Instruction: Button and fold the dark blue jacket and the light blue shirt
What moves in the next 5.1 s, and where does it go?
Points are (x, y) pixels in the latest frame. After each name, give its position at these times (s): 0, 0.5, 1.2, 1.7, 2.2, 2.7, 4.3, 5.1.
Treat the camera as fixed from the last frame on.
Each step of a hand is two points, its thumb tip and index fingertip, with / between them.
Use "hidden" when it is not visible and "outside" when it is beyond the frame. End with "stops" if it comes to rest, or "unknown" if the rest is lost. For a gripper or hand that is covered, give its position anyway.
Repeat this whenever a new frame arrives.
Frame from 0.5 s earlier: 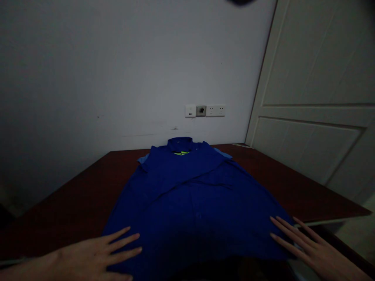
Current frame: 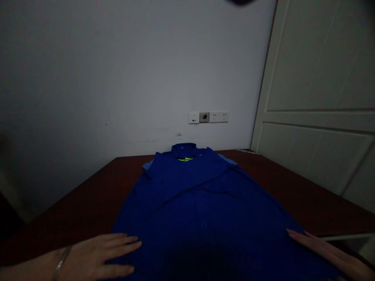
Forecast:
dark blue jacket: (198, 211) (197, 188) (190, 166) (189, 177) (189, 176) stops
left hand: outside/(130, 271) (127, 170)/(131, 171) (147, 138)/(147, 139) (150, 161)/(152, 156) (156, 154)/(152, 158) (154, 154)/(152, 156) unknown

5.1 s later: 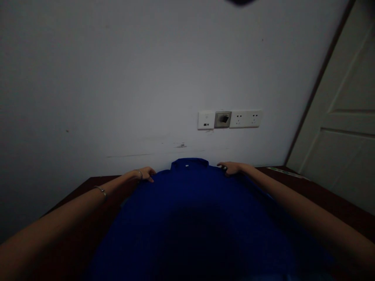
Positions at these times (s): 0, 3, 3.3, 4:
dark blue jacket: (196, 217) outside (374, 268) (307, 209)
right hand: (229, 175)/(217, 166) outside outside (281, 204)/(268, 188)

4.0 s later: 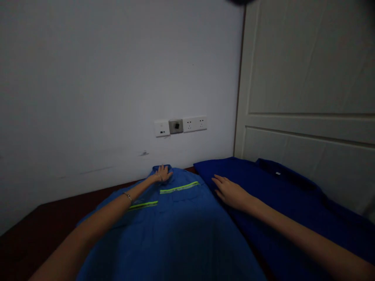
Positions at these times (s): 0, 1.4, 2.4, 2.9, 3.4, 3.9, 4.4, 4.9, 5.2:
light blue shirt with neon stripes: (167, 230) (148, 235) (150, 227) stops
left hand: (172, 173)/(167, 168) (141, 184)/(143, 182) (147, 182)/(150, 181) (152, 201)/(152, 200) (151, 202)/(153, 202) (150, 191)/(153, 191) (156, 190)/(159, 190) stops
right hand: (217, 191)/(210, 179) (162, 187)/(163, 185) (161, 188)/(161, 185) (161, 186)/(161, 181) (160, 186)/(159, 181) (162, 185)/(159, 180) (161, 186)/(158, 182) stops

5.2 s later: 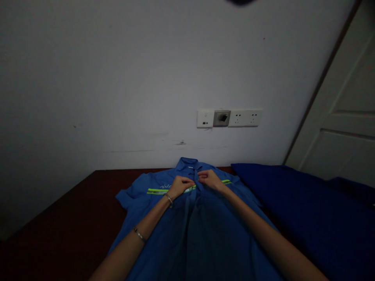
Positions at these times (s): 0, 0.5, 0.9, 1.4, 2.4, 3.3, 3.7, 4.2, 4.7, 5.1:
right hand: (199, 181)/(195, 176) (198, 181)/(194, 176) (198, 182)/(194, 177) (197, 182)/(194, 179) (197, 184)/(194, 184) (196, 184)/(192, 181) stops

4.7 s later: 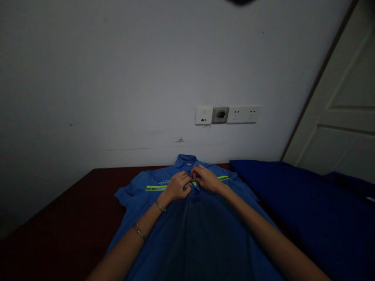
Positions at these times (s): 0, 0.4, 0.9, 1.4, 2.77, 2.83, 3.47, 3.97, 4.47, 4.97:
left hand: (191, 183)/(192, 184) (192, 183)/(193, 182) (191, 184)/(191, 183) (191, 183)/(191, 183) (192, 181)/(191, 181) (193, 182)/(191, 181) (191, 182)/(192, 181) (192, 183)/(193, 183) (192, 182)/(192, 179) (182, 184)/(178, 179)
right hand: (196, 179)/(192, 176) (195, 180)/(192, 177) (194, 181)/(195, 177) (195, 177)/(194, 176) (193, 177)/(193, 177) (193, 177)/(193, 177) (194, 177)/(194, 177) (196, 180)/(194, 182) (195, 174)/(192, 171) (199, 197)/(199, 194)

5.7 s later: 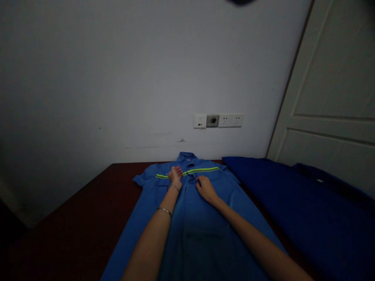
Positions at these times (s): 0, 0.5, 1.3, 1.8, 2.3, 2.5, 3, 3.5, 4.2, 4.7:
left hand: (175, 166)/(180, 168) (182, 180)/(186, 184) (148, 173)/(149, 177) (160, 179)/(160, 176) (156, 175)/(156, 175) (161, 181)/(161, 182) (169, 184)/(167, 185) (169, 187)/(167, 185) (166, 183)/(166, 182) (166, 182)/(167, 180)
right hand: (198, 183)/(195, 181) (191, 180)/(187, 180) (172, 187)/(169, 185) (172, 180)/(170, 181) (171, 177)/(169, 178) (170, 176)/(169, 177) stops

